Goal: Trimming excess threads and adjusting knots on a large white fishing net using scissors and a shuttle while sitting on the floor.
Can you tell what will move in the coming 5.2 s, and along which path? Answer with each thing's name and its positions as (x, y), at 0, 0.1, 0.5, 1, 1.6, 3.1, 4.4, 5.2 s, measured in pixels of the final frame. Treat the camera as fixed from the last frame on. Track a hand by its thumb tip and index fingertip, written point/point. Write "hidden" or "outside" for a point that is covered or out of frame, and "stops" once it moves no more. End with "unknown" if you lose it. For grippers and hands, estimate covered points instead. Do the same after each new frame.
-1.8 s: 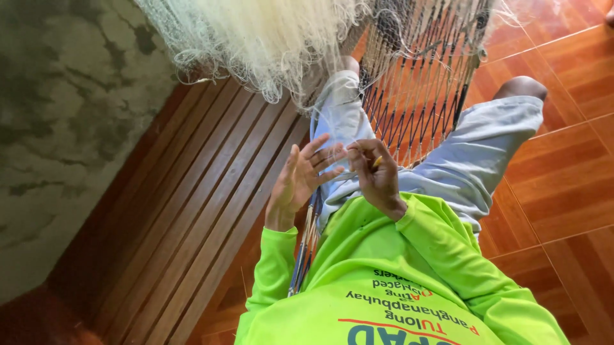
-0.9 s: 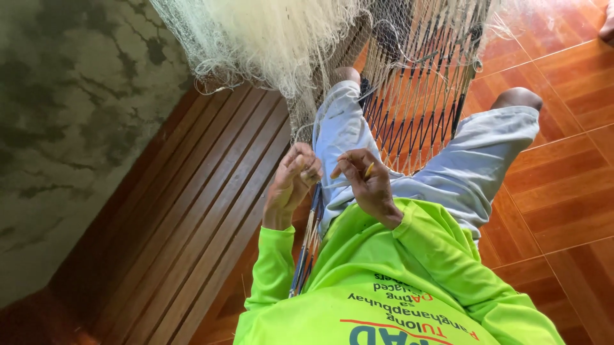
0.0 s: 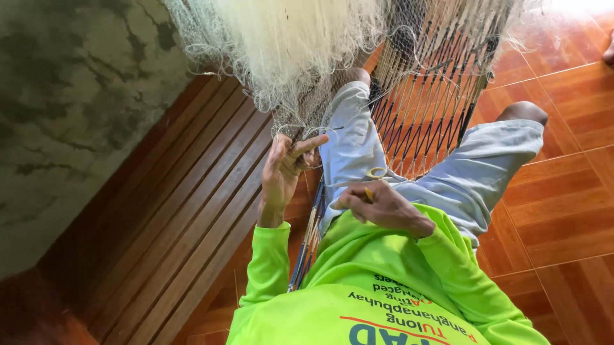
white fishing net: (293, 53) (291, 56) (286, 55) (287, 61) (280, 65) (286, 57) (283, 65) (278, 70)
metal scissors with pale yellow handles: (367, 179) (367, 179) (367, 179) (367, 179) (367, 179) (367, 179) (362, 175) (384, 172)
thin yellow netting shuttle: (369, 195) (375, 201) (405, 244) (356, 187) (347, 184) stops
left hand: (279, 144)/(283, 149) (282, 149)/(279, 150) (300, 161)/(273, 154) (300, 153)/(275, 150) (300, 156)/(274, 153) (318, 162)/(286, 150) (287, 202)/(281, 152) (272, 202)/(278, 152)
right hand: (346, 199)/(341, 212) (350, 208)/(352, 222) (376, 272)/(374, 280) (358, 213)/(354, 190) (351, 211)/(348, 201) (319, 209)/(308, 205) (378, 179)/(367, 163) (402, 182)/(391, 160)

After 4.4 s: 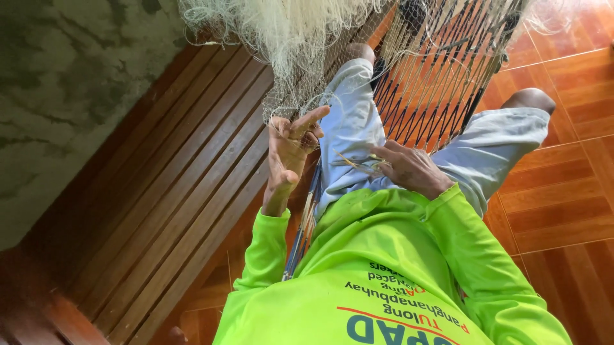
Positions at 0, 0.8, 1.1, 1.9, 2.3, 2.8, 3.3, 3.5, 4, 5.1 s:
white fishing net: (293, 36) (287, 42) (286, 41) (296, 35) (294, 37) (294, 38) (299, 35) (299, 35) (296, 36) (281, 42)
metal scissors with pale yellow handles: (366, 161) (390, 159) (399, 147) (356, 159) (354, 158) (359, 163) (364, 152) (362, 150) stops
left hand: (291, 188)/(285, 134) (276, 188)/(282, 134) (287, 187)/(283, 137) (297, 204)/(291, 141) (297, 205)/(293, 144) (297, 203)/(292, 145) (302, 204)/(295, 145) (304, 205)/(298, 146) (304, 203)/(298, 146) (257, 141)/(265, 125)
right hand: (382, 166)/(372, 149) (408, 170)/(398, 147) (416, 173)/(420, 138) (373, 172)/(372, 146) (373, 171)/(371, 147) (379, 170)/(376, 153) (380, 164)/(385, 144) (381, 164)/(384, 143) (383, 160)/(384, 144) (362, 178)/(362, 167)

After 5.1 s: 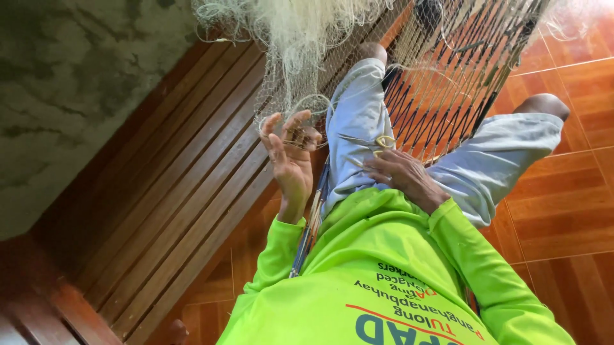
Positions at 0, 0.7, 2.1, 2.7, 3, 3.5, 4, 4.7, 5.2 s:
white fishing net: (296, 36) (318, 11) (315, 0) outside outside outside (320, 15) (340, 20) (325, 16)
thin yellow netting shuttle: (367, 170) (361, 105) (390, 114) (479, 97) (500, 98) (495, 96) (486, 94) (473, 82) (450, 83)
left hand: (267, 136)/(276, 120) (302, 132)/(290, 99) (296, 110)/(345, 115) (265, 101)/(278, 94) (268, 125)/(279, 122) (268, 133)/(279, 129) (308, 139)/(306, 129) (270, 123)/(292, 146) (236, 128)/(254, 117)
right hand: (369, 176)/(369, 165) (379, 88)/(336, 111) (377, 127)/(369, 94) (458, 94)/(456, 76) (477, 89)/(458, 76) (465, 99)/(486, 79) (460, 100)/(475, 91) (438, 97)/(481, 54) (421, 93)/(448, 58)

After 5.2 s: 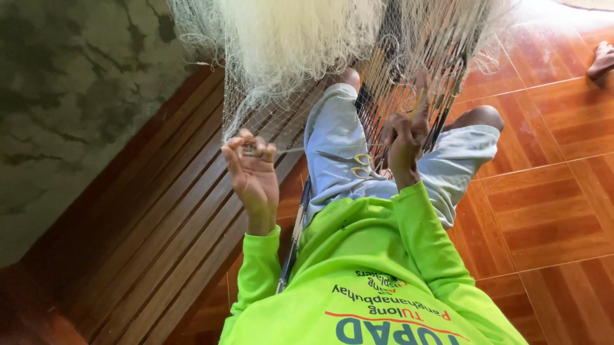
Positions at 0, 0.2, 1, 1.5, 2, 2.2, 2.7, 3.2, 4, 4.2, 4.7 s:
white fishing net: (302, 48) (304, 46) (304, 66) (304, 58) (295, 62) (292, 65) (290, 68) (295, 67) (282, 73) (273, 80) (272, 78)
thin yellow netting shuttle: (418, 103) (417, 105) (390, 117) (382, 130) (392, 127) (397, 124) (390, 120) (387, 119) (353, 164) stops
left hand: (223, 150)/(239, 139) (216, 150)/(233, 144) (270, 137)/(287, 134) (266, 136)/(286, 139) (268, 141)/(277, 143) (262, 142)/(270, 147) (259, 145)/(286, 155) (268, 145)/(281, 165) (247, 145)/(271, 154) stops
right hand: (394, 112)/(416, 81) (392, 116)/(403, 87) (378, 122)/(360, 130) (359, 150)/(355, 151) (369, 139)/(367, 146) (374, 135)/(370, 139) (366, 128)/(368, 139) (364, 123)/(368, 137) (357, 169)/(353, 159) (355, 175)/(350, 162) (358, 172)/(351, 153)

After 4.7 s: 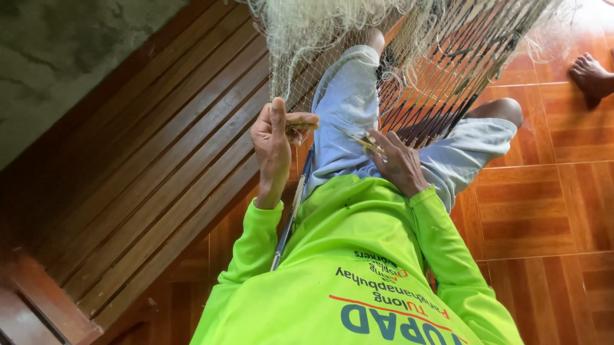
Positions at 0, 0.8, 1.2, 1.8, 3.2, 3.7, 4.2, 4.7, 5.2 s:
white fishing net: (312, 27) (320, 30) (320, 26) (314, 33) (312, 37) (314, 36) (316, 36) (313, 39) (312, 40)
metal scissors with pale yellow handles: (361, 137) (364, 167) (365, 158) (362, 152) (363, 155) (361, 151) stops
thin yellow netting shuttle: (367, 145) (395, 190) (386, 178) (383, 172) (381, 173) (376, 167) (377, 165) stops
left hand: (270, 103)/(292, 120) (290, 110)/(300, 134) (293, 113)/(300, 141) (293, 116)/(298, 143) (296, 121)/(291, 141) (300, 120)/(295, 142) (298, 121)/(296, 140) (293, 121)/(292, 140) (291, 120)/(294, 141)
right hand: (373, 152)/(369, 130) (382, 194)/(381, 164) (381, 185)/(381, 154) (378, 177)/(379, 147) (379, 179)/(387, 148) (377, 174)/(384, 142) (375, 175)/(382, 139) stops

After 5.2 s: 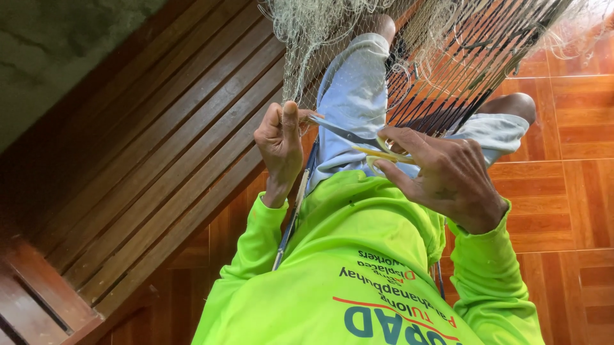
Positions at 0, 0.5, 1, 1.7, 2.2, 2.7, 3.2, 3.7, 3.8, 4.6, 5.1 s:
white fishing net: (317, 24) (317, 21) (315, 21) outside outside outside outside outside outside outside outside
metal scissors with pale yellow handles: (365, 142) (361, 140) (361, 144) (351, 154) stops
thin yellow netting shuttle: (384, 155) (382, 153) (384, 160) (361, 152) (373, 122) (405, 114) (430, 116) (432, 119) (434, 119) (438, 95) (423, 103)
left hand: (293, 110)/(296, 132) (293, 110)/(298, 131) (287, 107)/(296, 127) (281, 93)/(291, 118) (306, 98)/(317, 124) (302, 95)/(317, 84) (206, 69)/(172, 33) (231, 101)/(214, 80) (227, 92)/(213, 67) (298, 95)/(315, 105) (291, 94)/(309, 94)
right hand: (382, 166)/(383, 132) (379, 164)/(381, 132) (380, 170)/(381, 133) (367, 161)/(367, 153) (391, 125)/(368, 101) (383, 115)/(372, 111) (402, 113)/(392, 106) (409, 112)/(400, 105) (413, 110)/(403, 103) (422, 87)/(410, 83) (405, 93)/(395, 90)

